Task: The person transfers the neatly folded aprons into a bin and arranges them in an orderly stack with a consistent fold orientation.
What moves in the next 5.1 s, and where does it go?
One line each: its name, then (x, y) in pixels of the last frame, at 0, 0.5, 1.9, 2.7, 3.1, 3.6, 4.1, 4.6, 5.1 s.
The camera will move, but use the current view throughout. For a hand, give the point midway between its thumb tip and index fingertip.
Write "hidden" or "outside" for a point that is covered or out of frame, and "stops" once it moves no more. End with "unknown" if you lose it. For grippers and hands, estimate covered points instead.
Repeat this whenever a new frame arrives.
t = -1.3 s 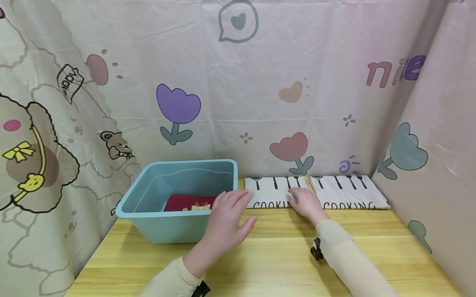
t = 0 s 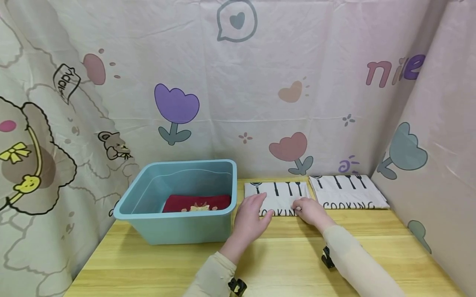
folded white apron with COOKING print: (277, 199) (281, 210) (286, 216) (286, 216) (287, 217) (287, 218) (287, 217) (291, 217) (298, 214)
left hand: (266, 203) (262, 205) (250, 205) (248, 207) (248, 208) (247, 209) (248, 209) (249, 211) (252, 207)
right hand: (290, 213) (297, 226) (316, 207) (318, 208) (318, 210) (318, 211) (317, 210) (319, 210) (327, 205)

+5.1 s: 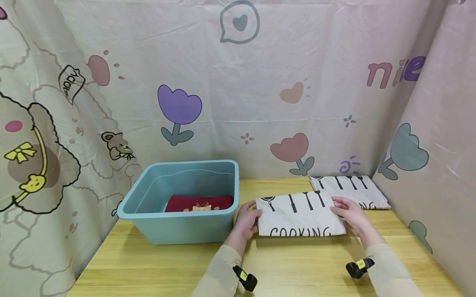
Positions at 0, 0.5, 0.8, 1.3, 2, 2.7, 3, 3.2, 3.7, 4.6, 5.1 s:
folded white apron with COOKING print: (300, 214) (306, 206) (310, 203) (311, 196) (297, 188) (270, 184) (261, 184) (253, 184) (234, 184) (203, 182) (193, 181)
left hand: (254, 207) (258, 197) (261, 194) (262, 185) (245, 176) (217, 172) (208, 172) (200, 173) (182, 173) (153, 172) (143, 171)
right hand: (328, 205) (336, 196) (344, 192) (348, 185) (337, 178) (312, 174) (302, 174) (295, 174) (276, 174) (244, 171) (232, 170)

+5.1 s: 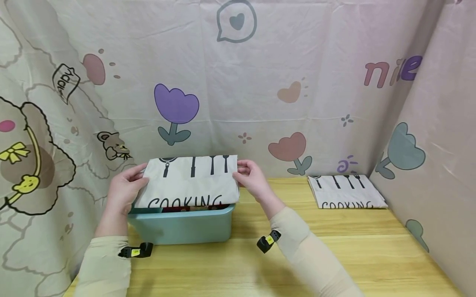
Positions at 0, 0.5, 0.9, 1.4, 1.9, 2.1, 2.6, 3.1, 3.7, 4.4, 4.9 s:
folded white apron with COOKING print: (190, 181) (184, 182) (183, 183) (184, 186) (196, 204) stops
left hand: (139, 172) (134, 174) (132, 175) (134, 180) (135, 176) (139, 175) (153, 182) (166, 189) (177, 196) (192, 204) (203, 207)
right hand: (229, 170) (222, 171) (219, 172) (219, 173) (223, 169) (228, 170) (246, 176) (267, 185) (298, 192) (320, 196) (325, 201)

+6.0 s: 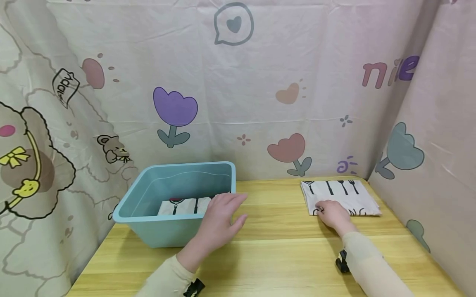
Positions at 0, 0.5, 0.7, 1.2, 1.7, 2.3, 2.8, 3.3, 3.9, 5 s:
folded white apron with COOKING print: (340, 198) (326, 204) (322, 207) (311, 213) (301, 222) (300, 225) stops
left hand: (242, 208) (265, 210) (270, 209) (266, 206) (258, 206) (255, 207) (254, 206) (255, 207) (256, 209) (260, 213)
right hand: (314, 211) (300, 220) (296, 224) (285, 233) (274, 245) (284, 226) (320, 201) (331, 205) (328, 211) (328, 212)

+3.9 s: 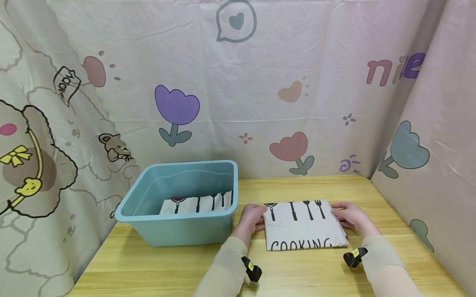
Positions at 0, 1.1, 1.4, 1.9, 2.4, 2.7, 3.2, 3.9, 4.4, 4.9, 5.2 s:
folded white apron with COOKING print: (303, 224) (303, 225) (304, 224) (305, 220) (304, 216) (305, 214) (308, 210) (311, 199) (303, 192) (283, 187) (271, 184)
left hand: (258, 208) (262, 212) (262, 213) (260, 212) (259, 206) (259, 202) (261, 195) (261, 182) (251, 173) (231, 167) (219, 165)
right hand: (331, 211) (331, 211) (332, 210) (333, 204) (335, 201) (337, 199) (342, 194) (348, 183) (341, 177) (323, 171) (311, 169)

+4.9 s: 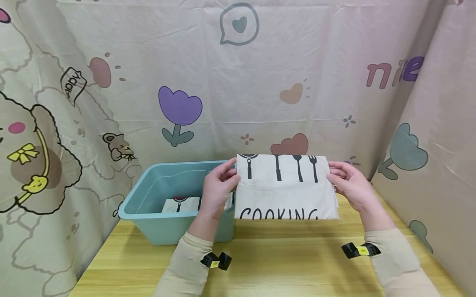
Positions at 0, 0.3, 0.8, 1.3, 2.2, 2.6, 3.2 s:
folded white apron with COOKING print: (284, 186) (272, 184) (254, 182) (238, 181) (209, 180) (199, 182) hidden
left hand: (233, 167) (221, 164) (203, 162) (187, 164) (161, 165) (153, 168) unknown
right hand: (324, 171) (312, 169) (295, 167) (277, 165) (248, 164) (237, 166) unknown

